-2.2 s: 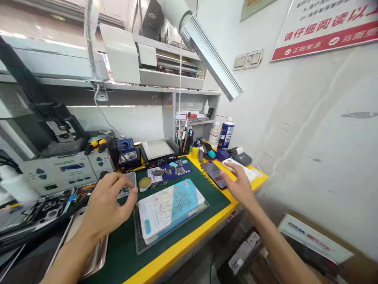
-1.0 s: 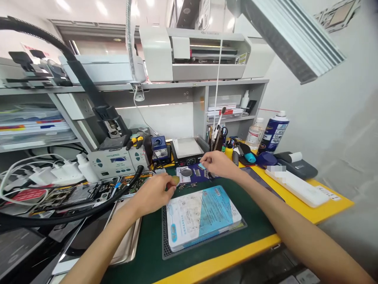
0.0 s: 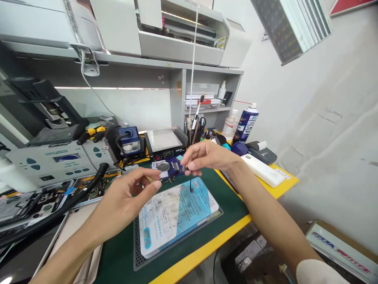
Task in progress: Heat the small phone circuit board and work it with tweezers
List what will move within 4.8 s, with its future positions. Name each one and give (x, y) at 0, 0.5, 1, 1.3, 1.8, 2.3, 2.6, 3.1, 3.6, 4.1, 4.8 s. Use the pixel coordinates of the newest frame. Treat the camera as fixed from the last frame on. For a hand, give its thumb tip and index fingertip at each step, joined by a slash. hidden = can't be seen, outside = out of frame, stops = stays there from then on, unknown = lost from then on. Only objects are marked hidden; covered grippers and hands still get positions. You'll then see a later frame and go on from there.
black flex ribbon cable: (191, 180) (161, 177) (163, 177) (162, 178) (161, 182) (159, 180) (156, 183) (162, 189) (161, 188) (159, 191) (146, 182)
blue and white printed pad: (177, 213) (177, 213) (176, 216) (174, 218) (168, 220) (173, 215) stops
left hand: (160, 184)/(160, 176) (151, 197)/(147, 172) (144, 243)/(151, 197) (145, 251)/(152, 199) (138, 247)/(147, 199) (143, 208)/(142, 193) (154, 195)/(154, 197) (142, 196)/(145, 189) (146, 200)/(150, 202) (148, 201)/(150, 203) (129, 192)/(133, 183)
right hand: (189, 168)/(182, 166) (164, 178)/(162, 170) (167, 173)/(165, 167) (167, 175)/(164, 170) (165, 180)/(163, 175) (166, 178)/(164, 169) (160, 181)/(162, 173) (164, 190)/(157, 183) (162, 187)/(157, 186) (164, 188)/(155, 191) (154, 185)/(151, 182)

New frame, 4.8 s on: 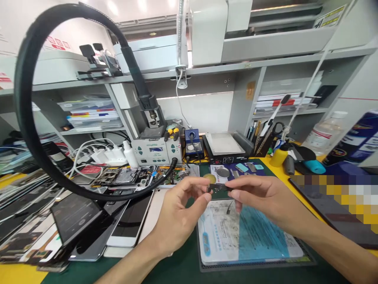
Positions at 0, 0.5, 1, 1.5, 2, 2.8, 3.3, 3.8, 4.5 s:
black flex ribbon cable: (221, 187) (224, 190) (222, 193) (224, 199) (237, 196) (251, 217) stops
left hand: (211, 194)/(211, 185) (210, 194)/(211, 187) (211, 193)/(211, 187) (205, 194)/(209, 195) (206, 197)/(213, 199) (207, 202)/(212, 206) (208, 200)/(210, 202) stops
right hand: (231, 193)/(223, 188) (233, 199)/(225, 194) (234, 201)/(227, 198) (241, 200)/(232, 202) (238, 197)/(234, 201) (240, 212)/(248, 215) (240, 189)/(235, 188) (235, 193)/(234, 188) (239, 192)/(239, 191)

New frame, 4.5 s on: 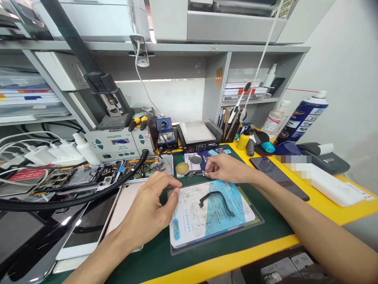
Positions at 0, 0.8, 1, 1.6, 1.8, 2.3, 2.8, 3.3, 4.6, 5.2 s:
small phone circuit board: (205, 173) (205, 165) (201, 174) (193, 183) (190, 178) (185, 175) (185, 175) (193, 182) (194, 190) (194, 190)
left hand: (178, 188)/(180, 190) (179, 188)/(182, 188) (186, 189)/(188, 186) (195, 192)/(193, 196) (191, 182)/(190, 189) (184, 175)/(184, 187) (185, 179)/(184, 185) (178, 178)/(178, 176) stops
right hand: (208, 176)/(209, 174) (206, 167)/(206, 163) (201, 175)/(201, 171) (196, 183)/(193, 179) (195, 178)/(189, 169) (193, 180)/(190, 179) (197, 178)/(192, 176) (201, 179)/(198, 184) (198, 175)/(192, 174) (200, 178)/(200, 178)

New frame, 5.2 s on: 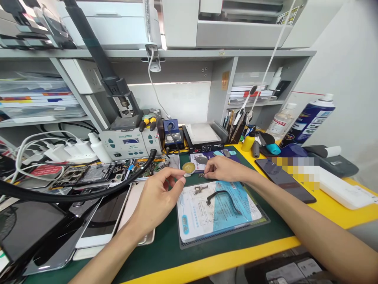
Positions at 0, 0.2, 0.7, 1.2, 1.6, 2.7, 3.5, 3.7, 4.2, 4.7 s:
small phone circuit board: (201, 174) (203, 174) (201, 160) (199, 169) (198, 169) (199, 173) (212, 184) (213, 183) (210, 184) (207, 186)
left hand: (186, 178)/(185, 176) (186, 177)/(185, 175) (189, 178)/(188, 177) (196, 181)/(196, 176) (191, 178)/(193, 176) (198, 182)/(199, 191) (197, 192)/(197, 183) (198, 192)/(199, 188) stops
right hand: (206, 177)/(206, 178) (207, 178)/(207, 176) (204, 164)/(202, 161) (199, 168)/(199, 173) (203, 169)/(199, 168) (200, 172)/(200, 178) (216, 183)/(213, 183) (217, 183)/(214, 184) (215, 187)/(211, 184) (211, 190)/(208, 187)

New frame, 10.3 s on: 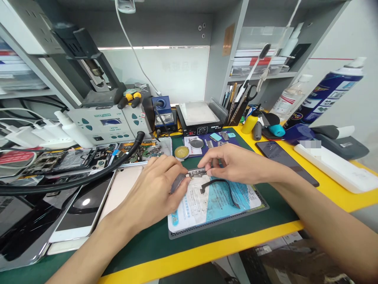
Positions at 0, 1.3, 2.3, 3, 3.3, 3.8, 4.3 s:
left hand: (187, 179)/(187, 176) (188, 182)/(186, 177) (188, 181)/(187, 176) (178, 176)/(183, 174) (168, 189)/(187, 189) (167, 190)/(185, 194) (170, 189)/(183, 192)
right hand: (209, 173)/(202, 173) (208, 175)/(197, 171) (209, 175)/(198, 171) (206, 173)/(199, 169) (206, 168)/(199, 168) (216, 181)/(208, 173) (218, 185)/(207, 177)

